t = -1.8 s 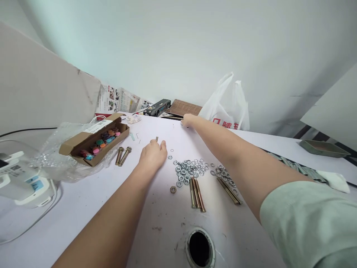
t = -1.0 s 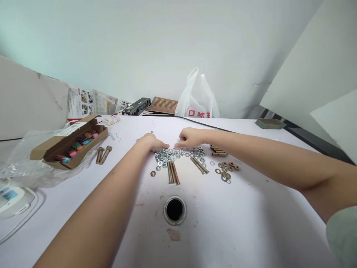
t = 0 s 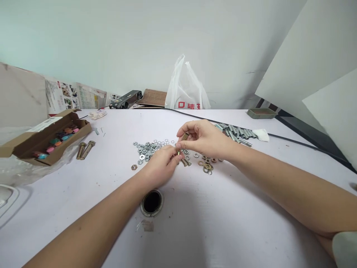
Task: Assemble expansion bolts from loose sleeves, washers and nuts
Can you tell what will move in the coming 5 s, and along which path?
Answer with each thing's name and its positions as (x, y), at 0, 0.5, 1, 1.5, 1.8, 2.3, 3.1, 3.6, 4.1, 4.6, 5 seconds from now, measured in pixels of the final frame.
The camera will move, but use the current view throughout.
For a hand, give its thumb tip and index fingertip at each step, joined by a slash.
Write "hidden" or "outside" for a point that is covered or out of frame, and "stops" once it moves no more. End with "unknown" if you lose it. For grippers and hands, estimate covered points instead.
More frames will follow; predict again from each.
brass bolt with sleeve: (177, 152) (177, 152) (175, 157) (176, 155) (177, 156) (170, 153) (172, 155) (176, 159) stops
small silver washer: (177, 145) (191, 146) hidden hidden hidden hidden hidden hidden hidden hidden hidden
brass flat washer: hidden hidden hidden (183, 150) (177, 153) (170, 151) (171, 152) (175, 158) stops
spring washer: hidden hidden hidden hidden hidden (210, 173) (206, 174) (177, 153) hidden hidden hidden
left hand: (183, 155)/(181, 160) (181, 163)/(181, 163) (183, 164)/(183, 164) (183, 163)/(180, 165) (183, 162)/(180, 165) (179, 161)/(172, 163) (177, 162)/(171, 163) (182, 166)/(181, 166) (183, 166)/(179, 166) (182, 166)/(176, 167) (182, 167)/(176, 168)
right hand: (179, 146)/(178, 138) (193, 149)/(196, 147) (202, 166)/(206, 161) (185, 151)/(191, 154) (178, 151)/(184, 157) (211, 169)/(217, 165) (210, 174)/(211, 175) (177, 155)/(180, 161) (211, 158)/(216, 156) (208, 163)/(216, 163) (207, 161)/(210, 164)

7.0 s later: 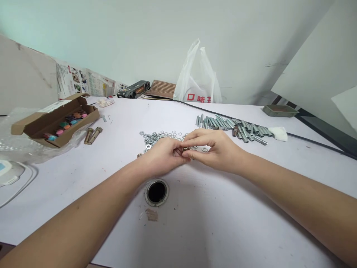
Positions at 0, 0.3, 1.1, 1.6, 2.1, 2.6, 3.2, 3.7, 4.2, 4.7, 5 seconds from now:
brass bolt with sleeve: (181, 151) (181, 151) (185, 150) (186, 148) (186, 150) (188, 153) (186, 150) (134, 136) (103, 128) (101, 131) (101, 131)
brass hex nut: (182, 148) (182, 148) (186, 146) (187, 146) (186, 147) (189, 151) (186, 148) (135, 134) (105, 125) stops
brass threaded bolt: hidden hidden hidden hidden hidden hidden hidden (192, 152) (188, 153) (189, 128) (181, 146)
left hand: (190, 158)/(184, 162) (190, 157)/(185, 162) (191, 159)/(182, 161) (190, 158)/(175, 160) (190, 159)/(181, 161) (193, 161)/(183, 161) (189, 153)/(177, 158) unknown
right hand: (189, 154)/(178, 148) (188, 153)/(182, 150) (191, 149)/(183, 143) (185, 155)/(189, 143) (192, 145)/(195, 153) (202, 125)/(211, 156) (190, 152)/(185, 147) (201, 144)/(206, 147) (192, 159)/(201, 164) (190, 140)/(196, 147) (191, 149)/(198, 155)

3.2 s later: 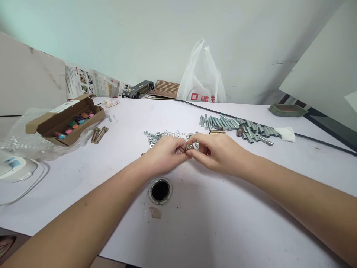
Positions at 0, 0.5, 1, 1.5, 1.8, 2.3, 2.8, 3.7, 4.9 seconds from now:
brass bolt with sleeve: (189, 150) (139, 136) (108, 127) (107, 130) stops
brass hex nut: (189, 147) (140, 133) (110, 125) stops
brass threaded bolt: hidden (195, 151) (191, 152) (192, 128) (184, 145) (184, 147) (185, 145) (186, 146) (183, 148)
brass expansion sleeve: hidden hidden hidden hidden hidden hidden (216, 131) (204, 125) (184, 151)
right hand: (193, 151)/(188, 146) (204, 143)/(209, 146) (194, 158)/(204, 164) (193, 139)/(199, 147) (193, 148)/(200, 155) (220, 152)/(228, 153) (221, 135)/(220, 133) (204, 130)/(204, 131) (224, 166)/(232, 163)

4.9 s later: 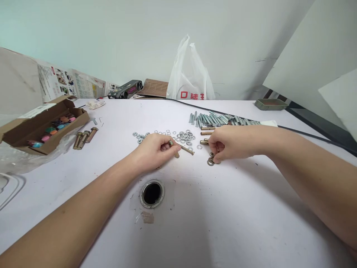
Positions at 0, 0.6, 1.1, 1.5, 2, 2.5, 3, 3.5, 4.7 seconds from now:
brass flat washer: hidden (211, 160) (197, 156) stops
brass flat washer: hidden hidden (187, 143) (179, 144) stops
hex nut: hidden hidden hidden hidden (216, 152) (181, 141) (179, 143) (178, 140) (177, 139)
left hand: (181, 148)/(177, 154) (187, 151)/(173, 156) (186, 152)/(174, 157) stops
right hand: (215, 162)/(223, 159) (213, 163)/(218, 160) (189, 146)/(193, 147) (177, 144)/(190, 150) (220, 157)/(215, 152) (191, 147)/(183, 144) (181, 151)/(179, 145) (183, 148)/(173, 143) (184, 133)/(186, 149)

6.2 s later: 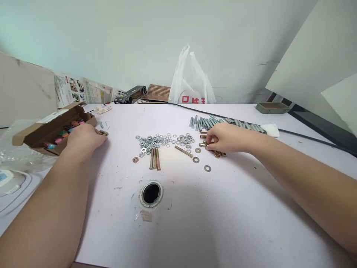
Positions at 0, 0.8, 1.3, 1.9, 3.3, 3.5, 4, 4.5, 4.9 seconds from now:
brass threaded bolt: (184, 151) (180, 156) (180, 145) stops
brass expansion sleeve: (205, 141) (200, 136) (193, 134) (184, 140) (182, 147) (181, 149) (181, 151) hidden hidden
brass flat washer: hidden hidden hidden hidden (182, 137) (181, 143) (181, 147) stops
brass hex nut: hidden hidden hidden hidden hidden hidden hidden (211, 149) (185, 143)
left hand: (110, 134)/(102, 137) (182, 149)/(172, 153) (182, 147)/(181, 154) (182, 151)/(182, 155) (181, 155)/(180, 155) (182, 153)/(177, 155) stops
right hand: (210, 149)/(213, 151) (201, 140)/(202, 141) (193, 136)/(191, 138) (188, 141)/(183, 135) (182, 134)/(187, 142) (181, 143)/(185, 145) (188, 140)/(205, 142) (211, 151)/(219, 153) (193, 147)/(188, 147)

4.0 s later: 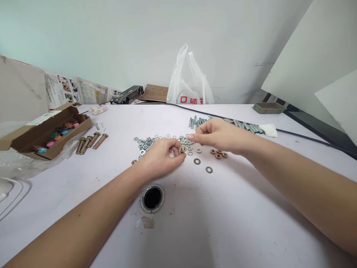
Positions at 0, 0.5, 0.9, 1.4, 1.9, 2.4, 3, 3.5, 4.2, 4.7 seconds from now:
brass hex nut: hidden (211, 150) (187, 145) (180, 147) (180, 144) (182, 146) stops
right hand: (189, 142)/(207, 144) (212, 152)/(220, 154) (195, 149)/(190, 149) (186, 150)/(180, 149) (187, 148)/(178, 144) (182, 152)/(181, 143) (183, 151)/(183, 147) (186, 145)/(188, 146) (197, 121)/(200, 148) (199, 118)/(196, 142)

